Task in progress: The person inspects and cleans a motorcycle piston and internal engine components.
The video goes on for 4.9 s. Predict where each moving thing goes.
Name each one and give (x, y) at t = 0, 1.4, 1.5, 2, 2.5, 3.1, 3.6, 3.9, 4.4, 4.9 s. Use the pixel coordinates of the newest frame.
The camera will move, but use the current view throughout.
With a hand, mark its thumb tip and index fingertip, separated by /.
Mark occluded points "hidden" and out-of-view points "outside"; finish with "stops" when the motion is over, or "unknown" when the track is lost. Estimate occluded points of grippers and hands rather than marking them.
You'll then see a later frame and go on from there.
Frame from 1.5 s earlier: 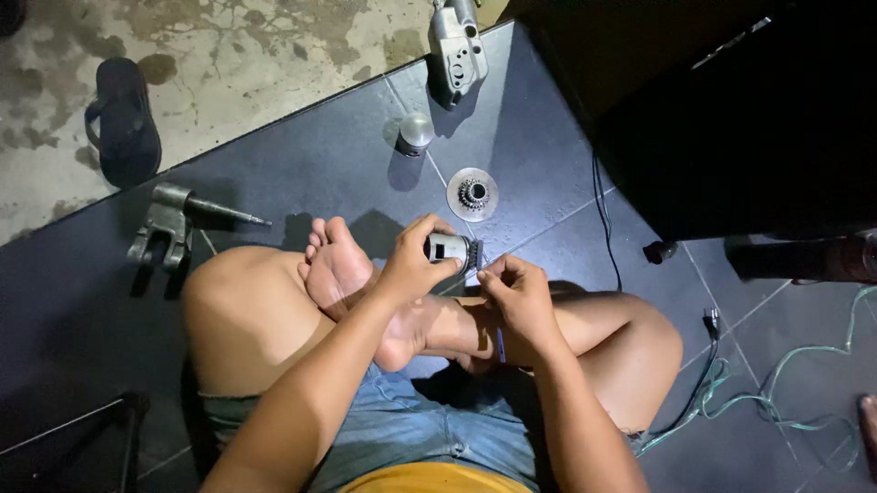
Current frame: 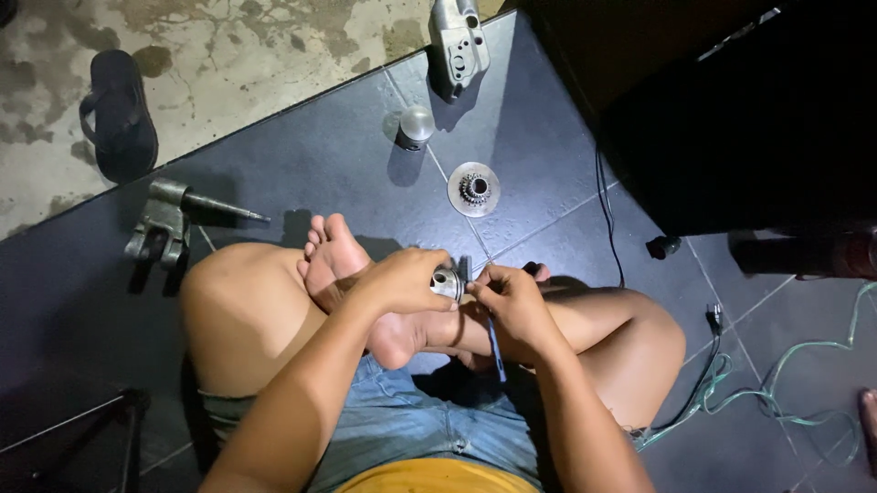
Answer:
blue toothbrush: (485, 315) (483, 312) (483, 313) (492, 320) (484, 318) (475, 308) (472, 306) (473, 304) (472, 300) (482, 306)
right hand: (471, 287)/(478, 297) (475, 287)/(479, 286) (475, 286)/(479, 285) (479, 302)/(485, 298) (482, 308)/(486, 297) (467, 297)/(482, 288) (466, 296)/(479, 289) (470, 289)/(479, 283) (465, 288)/(479, 283) (486, 324)/(494, 311)

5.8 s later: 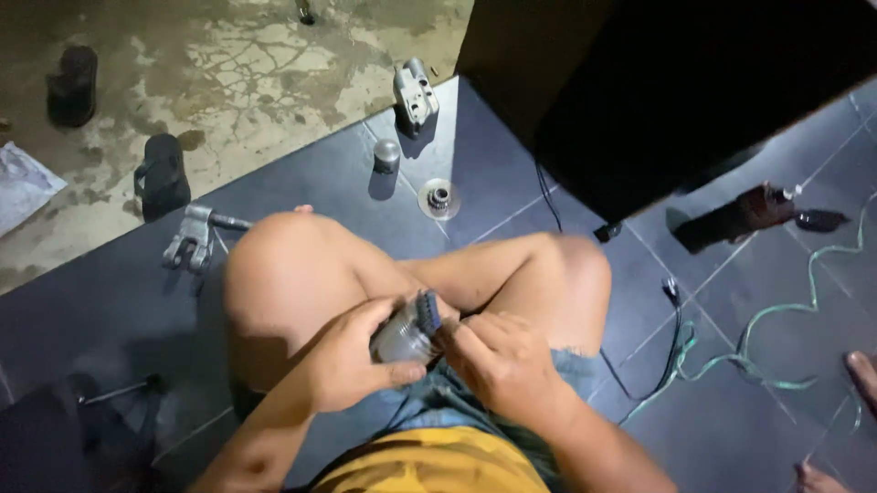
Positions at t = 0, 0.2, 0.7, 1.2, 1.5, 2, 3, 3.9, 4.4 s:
silver piston with skirt window: (403, 340) (405, 324) (428, 213) (415, 211) stops
blue toothbrush: (437, 331) (436, 317) (469, 209) (452, 217) (450, 215) (458, 215) (454, 219) (455, 213) (448, 216)
left hand: (419, 373)/(417, 305) (424, 353)/(420, 314) (423, 206)/(429, 198) (409, 204)/(421, 193) (415, 212)/(427, 207) (413, 218)/(422, 210) (419, 221)/(421, 200) (435, 236)/(424, 214) (434, 235)/(425, 210)
right hand: (450, 351)/(452, 334) (453, 345)/(448, 320) (475, 217)/(471, 207) (455, 223)/(455, 218) (455, 219)/(456, 217) (457, 217)/(459, 216) (456, 220)/(463, 221) (458, 214)/(463, 215) (450, 218)/(456, 218)

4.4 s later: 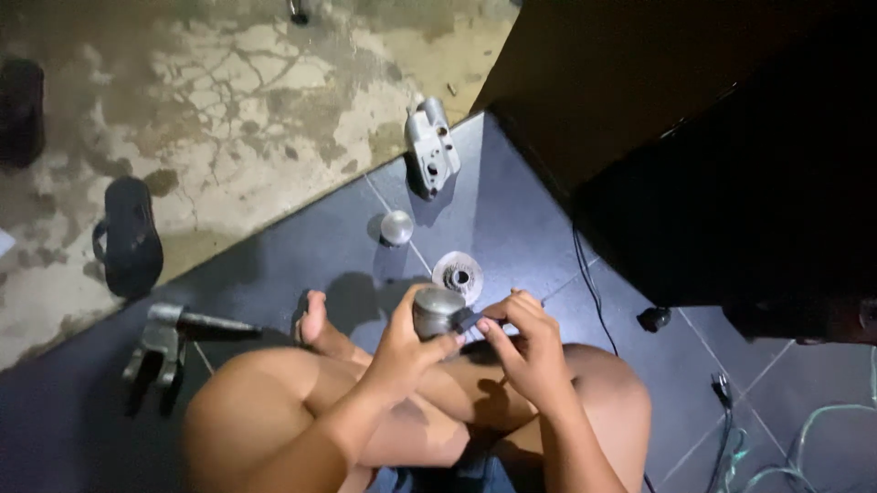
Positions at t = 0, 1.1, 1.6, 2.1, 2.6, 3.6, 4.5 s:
blue toothbrush: (480, 318) (480, 334) (480, 318) (489, 308) (486, 308) (476, 322) (472, 335)
left hand: (461, 340)/(447, 299) (467, 347)/(452, 304) (456, 336)/(446, 286) (460, 339)/(449, 293) (462, 342)/(449, 287) (455, 333)/(445, 284) (467, 338)/(442, 279)
right hand: (482, 322)/(489, 319) (478, 341)/(489, 338) (488, 323)/(498, 320) (493, 314)/(500, 313) (492, 312)/(495, 311) (480, 326)/(485, 325) (473, 336)/(480, 332)

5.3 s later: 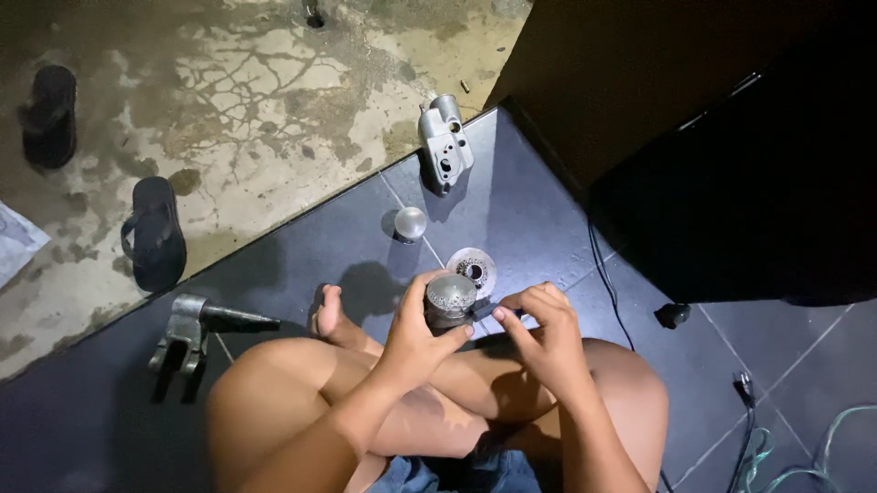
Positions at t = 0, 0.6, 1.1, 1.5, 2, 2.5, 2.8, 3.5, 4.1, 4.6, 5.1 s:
blue toothbrush: (493, 307) (494, 300) (481, 308) (483, 309) (476, 324) (475, 323) (476, 319) (473, 322) (468, 333) (481, 319) (482, 319)
left hand: (470, 329)/(445, 274) (467, 329)/(447, 278) (469, 324)/(457, 273) (467, 323)/(447, 286) (461, 328)/(447, 288) (458, 326)/(451, 291) (457, 327)/(449, 292) (460, 331)/(449, 295) (462, 336)/(450, 300) stops
right hand: (496, 316)/(504, 312) (496, 306)/(504, 305) (485, 315)/(492, 313) (486, 316)/(491, 313) (479, 331)/(484, 325) (477, 331)/(483, 328) (478, 326)/(484, 324) (480, 327)/(483, 323) (471, 339)/(474, 336) (485, 323)/(489, 320) (483, 324)/(490, 325)

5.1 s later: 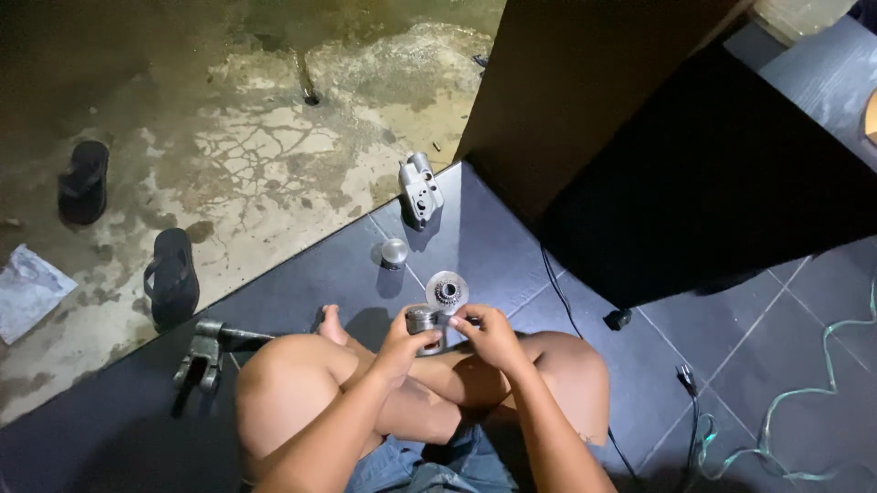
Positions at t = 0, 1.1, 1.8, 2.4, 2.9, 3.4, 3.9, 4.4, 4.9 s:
silver piston with skirt window: (423, 325) (419, 319) (405, 316) (407, 319) (408, 322) stops
left hand: (437, 334)/(430, 311) (429, 326)/(422, 302) (415, 324)/(409, 299) (416, 326)/(411, 302) (421, 328)/(414, 308) (426, 331)/(416, 308) (430, 334)/(416, 320) (428, 334)/(416, 314) (433, 337)/(418, 310)
right hand: (451, 323)/(458, 325) (453, 316)/(459, 316) (442, 318)/(449, 316) (444, 322)/(449, 321) (445, 320)/(451, 324) (444, 325)/(448, 331) stops

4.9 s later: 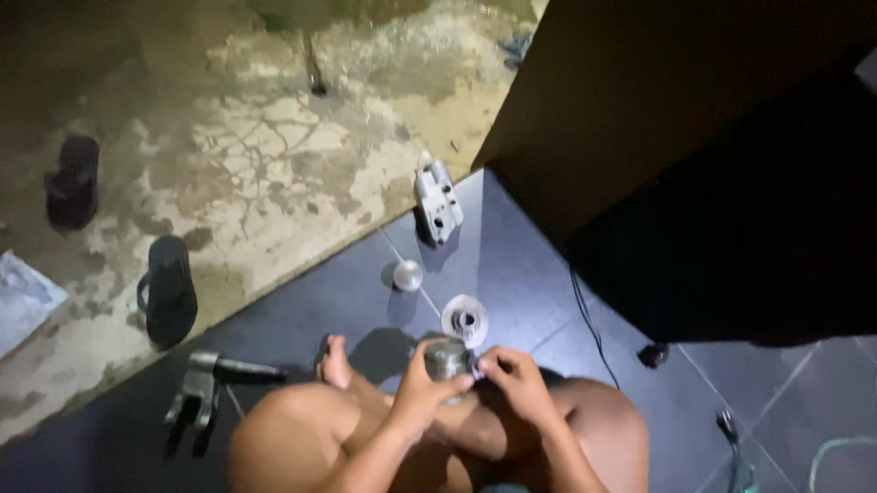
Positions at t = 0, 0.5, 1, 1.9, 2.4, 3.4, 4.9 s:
silver piston with skirt window: (447, 364) (445, 361) (442, 357) (445, 352) (446, 359) (450, 358) (425, 349)
blue toothbrush: (477, 364) (474, 362) (468, 365) (476, 356) (475, 363) (486, 360) (442, 339)
left hand: (470, 381)/(451, 346) (463, 378)/(447, 345) (466, 372)/(445, 340) (465, 369)/(448, 335) (465, 372)/(440, 344) (469, 372)/(449, 334) (410, 333)/(412, 321)
right hand: (482, 365)/(483, 371) (479, 365)/(483, 369) (474, 368)/(478, 370) (479, 357)/(484, 362) (479, 365)/(484, 367) (493, 363)/(490, 370) (450, 341)/(460, 349)

